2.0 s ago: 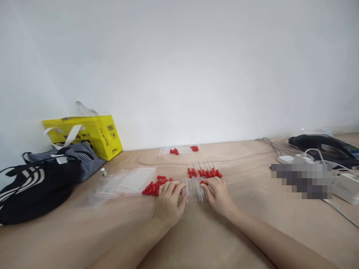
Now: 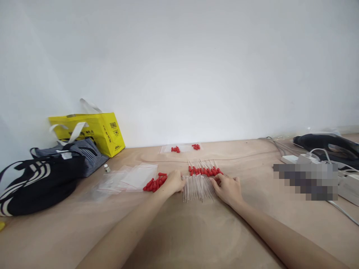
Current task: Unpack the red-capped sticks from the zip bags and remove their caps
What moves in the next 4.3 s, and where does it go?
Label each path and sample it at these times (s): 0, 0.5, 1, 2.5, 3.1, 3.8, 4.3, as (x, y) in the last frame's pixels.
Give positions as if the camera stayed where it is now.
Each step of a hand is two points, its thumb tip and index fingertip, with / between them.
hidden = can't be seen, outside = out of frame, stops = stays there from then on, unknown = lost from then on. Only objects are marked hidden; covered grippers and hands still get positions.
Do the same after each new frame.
clear glass stick: hidden hidden hidden (195, 198) (195, 204) (195, 186) hidden
red rubber cap: hidden hidden hidden (189, 198) (189, 204) (153, 181) (149, 183)
left hand: (185, 181)/(184, 182) (197, 167)/(192, 167) (196, 168)/(193, 165) (186, 201)/(190, 198) (185, 202)/(186, 208) (157, 179)/(158, 176) (156, 177)/(156, 176)
right hand: (213, 179)/(215, 184) (215, 178)/(216, 183) (216, 177)/(216, 182) (200, 199)/(196, 198) (202, 204)/(200, 207) (197, 183)/(192, 182) (191, 186)/(190, 187)

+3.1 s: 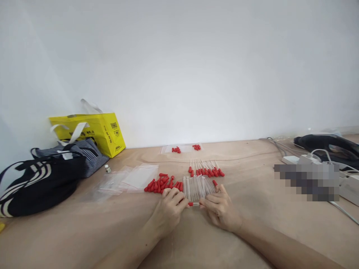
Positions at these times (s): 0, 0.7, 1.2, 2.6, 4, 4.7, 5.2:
clear glass stick: (196, 204) (196, 186) hidden hidden hidden hidden hidden
red rubber cap: (190, 204) (154, 181) (150, 183) hidden hidden hidden hidden
clear glass stick: hidden hidden hidden (192, 195) (193, 198) (185, 199) (181, 179)
red rubber cap: hidden hidden hidden (179, 197) hidden (205, 198) (220, 179)
left hand: (187, 202)/(187, 208) (159, 180)/(159, 176) (157, 177)/(157, 177) (177, 198)/(178, 199) (187, 198)/(190, 200) (176, 198)/(181, 204) (176, 183)/(179, 184)
right hand: (204, 204)/(202, 207) (198, 184)/(193, 183) (192, 186)/(192, 187) (199, 196)/(199, 185) (197, 197)/(195, 193) (206, 198)/(209, 203) (222, 180)/(218, 178)

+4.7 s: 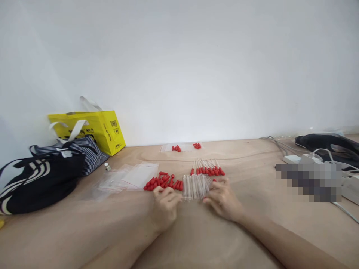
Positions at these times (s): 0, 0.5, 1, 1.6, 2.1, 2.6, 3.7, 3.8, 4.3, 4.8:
clear glass stick: (186, 198) (181, 179) (184, 185) hidden hidden hidden hidden hidden hidden hidden
red rubber cap: (205, 198) (221, 179) (221, 181) (220, 185) (220, 185) hidden hidden hidden hidden hidden
clear glass stick: hidden hidden hidden hidden hidden (189, 170) (195, 200) (196, 200) (183, 180) hidden
red rubber cap: hidden hidden hidden hidden hidden (197, 183) (200, 200) (201, 200) (222, 177) (223, 178)
left hand: (176, 198)/(181, 203) (176, 182)/(179, 183) (184, 182)/(185, 185) (180, 181)/(180, 183) (195, 172)/(192, 172) (199, 182)/(201, 187) (191, 199)/(192, 204) (190, 199)/(192, 203) (182, 180)/(185, 183) (193, 170)/(190, 168)
right hand: (206, 197)/(210, 203) (222, 179)/(218, 177) (220, 181)/(219, 183) (223, 177)/(221, 180) (223, 178)/(221, 181) (203, 187)/(199, 189) (201, 202)/(200, 203) (204, 202)/(203, 204) (222, 179)/(220, 182) (223, 180)/(221, 180)

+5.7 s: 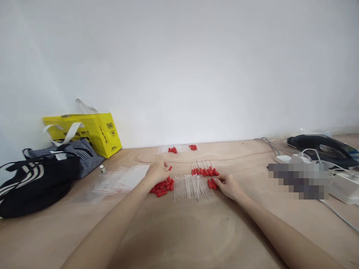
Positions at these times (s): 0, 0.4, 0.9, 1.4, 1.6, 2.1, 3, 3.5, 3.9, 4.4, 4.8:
clear glass stick: hidden hidden hidden hidden (183, 155) (192, 195) (190, 203) (201, 186) (195, 186) hidden hidden
red rubber cap: hidden hidden hidden hidden (182, 164) (181, 196) (183, 203) (164, 185) (152, 175) (145, 173) hidden
left hand: (168, 175)/(169, 170) (163, 174)/(162, 174) (194, 167)/(191, 166) unknown
right hand: (216, 180)/(214, 185) (216, 180)/(215, 186) (218, 178)/(216, 183) (218, 178)/(217, 183) (218, 176)/(216, 181) (199, 191)/(198, 175) (198, 201)/(197, 204) (206, 190)/(203, 192) (198, 182)/(195, 183) (192, 184)/(194, 187) (210, 181)/(211, 187)

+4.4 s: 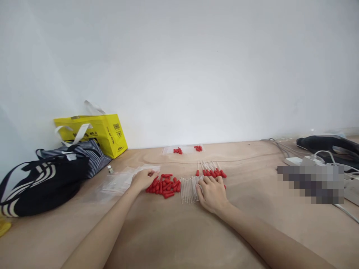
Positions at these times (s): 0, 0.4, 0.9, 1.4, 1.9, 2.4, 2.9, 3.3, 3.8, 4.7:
clear glass stick: hidden hidden hidden hidden (194, 196) (198, 201) (211, 191) (212, 187) hidden hidden
red rubber cap: (197, 173) (197, 173) (187, 172) (177, 171) (182, 205) (190, 202) (179, 198) (160, 181) hidden hidden
left hand: (158, 172)/(155, 176) (170, 166)/(168, 167) (200, 170)/(196, 169) (182, 172)/(180, 175) (184, 205)/(183, 206) (189, 202)/(189, 204) (179, 199)/(180, 201) (162, 182)/(164, 176) (152, 179)/(151, 180) (177, 193)/(178, 190)
right hand: (199, 185)/(201, 188) (218, 182)/(218, 188) (207, 218)/(216, 201) (203, 199)/(213, 194) (209, 193)/(209, 185) (205, 199)/(205, 202) (216, 191)/(214, 193) (215, 182)/(211, 182) (213, 204)/(209, 186) (208, 164)/(210, 161)

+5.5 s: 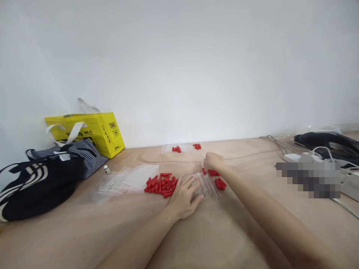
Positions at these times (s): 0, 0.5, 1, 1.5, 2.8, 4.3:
clear glass stick: (203, 159) (198, 182) (197, 199) (196, 202) hidden hidden
red rubber cap: hidden hidden hidden (204, 203) (228, 175) hidden
red-capped glass stick: hidden (204, 170) (204, 170) (204, 170) (204, 170) (197, 178)
left hand: (201, 197)/(203, 184) (193, 190)/(197, 179) (190, 195)/(193, 197) (184, 199)/(189, 204) unknown
right hand: (206, 162)/(205, 163) (206, 188)/(201, 188) (202, 199)/(201, 202) (206, 205)/(203, 206) (226, 174)/(226, 177) (210, 187)/(209, 183)

